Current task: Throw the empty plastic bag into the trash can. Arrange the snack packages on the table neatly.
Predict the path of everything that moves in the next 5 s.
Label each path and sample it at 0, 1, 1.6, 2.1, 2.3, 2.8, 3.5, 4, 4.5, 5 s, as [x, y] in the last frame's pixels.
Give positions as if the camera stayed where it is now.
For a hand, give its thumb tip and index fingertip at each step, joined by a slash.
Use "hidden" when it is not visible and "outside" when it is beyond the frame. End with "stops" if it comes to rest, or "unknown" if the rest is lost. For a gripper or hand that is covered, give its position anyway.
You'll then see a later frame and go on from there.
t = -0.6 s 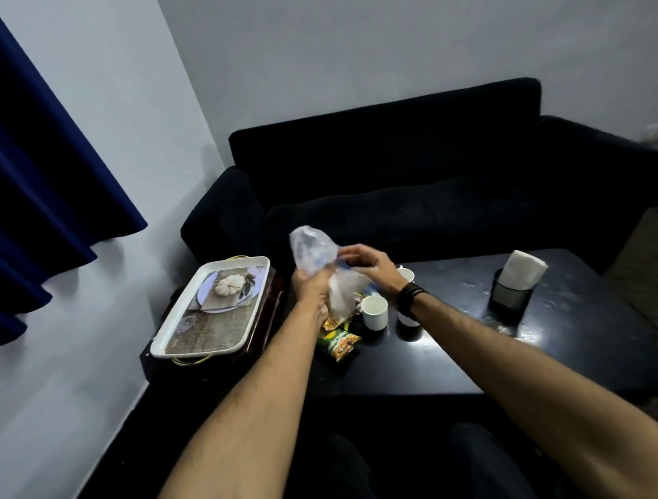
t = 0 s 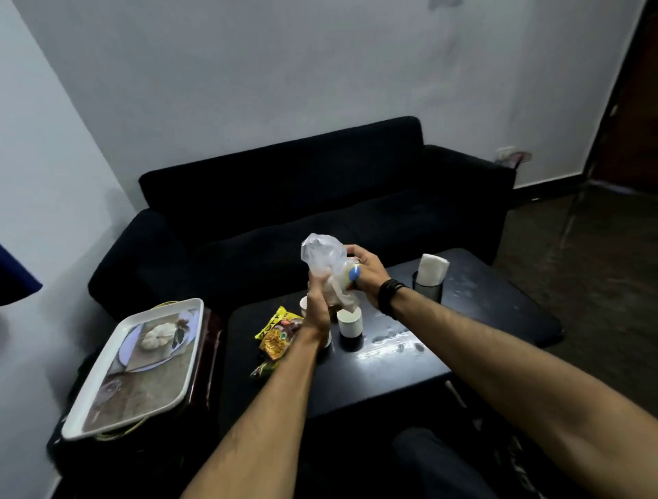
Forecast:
translucent plastic bag: [331, 268] [597, 363] [567, 451] [559, 466] [575, 463] hidden hidden hidden hidden hidden
small green snack packet: [264, 368] [264, 368] [264, 368] [264, 368] [264, 368] [264, 368] [263, 372] [259, 375] [245, 380] [247, 376]
brown and orange mixture snack packet: [278, 341] [278, 341] [278, 341] [278, 341] [278, 341] [278, 341] [278, 341] [270, 345] [265, 360] [280, 366]
left hand: [329, 266]/[345, 268] [532, 378]/[525, 347] [533, 439]/[528, 415] [529, 429]/[524, 405] [525, 402]/[521, 381] [391, 349]/[382, 326] [272, 380]/[255, 365] [277, 383]/[266, 362] [260, 386]/[249, 372] [269, 374]/[244, 363]
right hand: [342, 276]/[334, 259] [606, 372]/[591, 362] [571, 467]/[591, 455] [564, 463]/[567, 436] [573, 402]/[573, 376] [434, 313]/[432, 290] [284, 382]/[274, 370] [283, 359]/[269, 338] [273, 378]/[263, 348] [275, 341]/[266, 327]

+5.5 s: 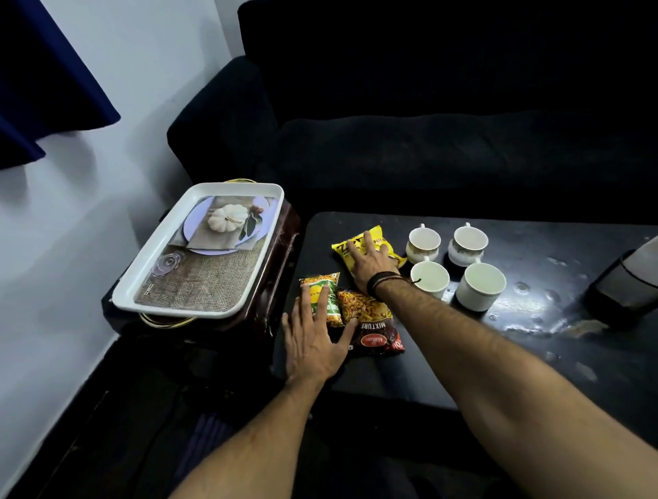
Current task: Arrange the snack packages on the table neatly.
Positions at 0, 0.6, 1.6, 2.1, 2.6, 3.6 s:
small green snack packet: [322, 298] [324, 294] [323, 294] [324, 288] [326, 286] [314, 286]
brown and orange mixture snack packet: [370, 322] [370, 322] [371, 310] [377, 292] stops
yellow soya chunks packet: [368, 253] [350, 244] [358, 236] stops
left hand: [353, 319]/[323, 284] [355, 314]/[324, 280] [350, 318]/[324, 282] [349, 308]/[328, 276] [345, 307]/[326, 278] [370, 290]/[355, 252]
right hand: [356, 271]/[350, 241] [349, 268]/[340, 237] [356, 313]/[358, 293] [359, 292]/[368, 277] [357, 298]/[365, 272] [391, 277]/[401, 249]

